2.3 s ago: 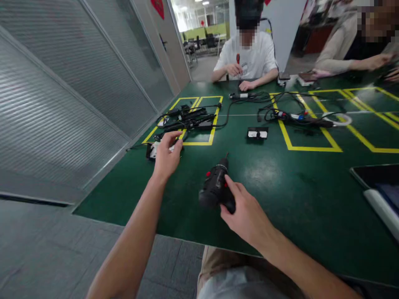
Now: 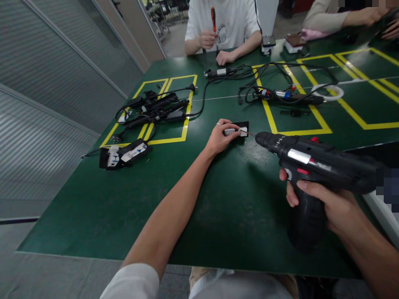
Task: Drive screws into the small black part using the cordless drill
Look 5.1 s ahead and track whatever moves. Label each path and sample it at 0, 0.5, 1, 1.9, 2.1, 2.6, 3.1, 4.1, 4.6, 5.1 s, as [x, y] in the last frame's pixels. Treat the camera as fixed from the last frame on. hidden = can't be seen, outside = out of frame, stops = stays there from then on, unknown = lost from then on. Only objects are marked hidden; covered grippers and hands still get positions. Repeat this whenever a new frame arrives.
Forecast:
black and red cordless drill: hidden [312, 172] [308, 173] [306, 173] [298, 173] [303, 153] [298, 167] stops

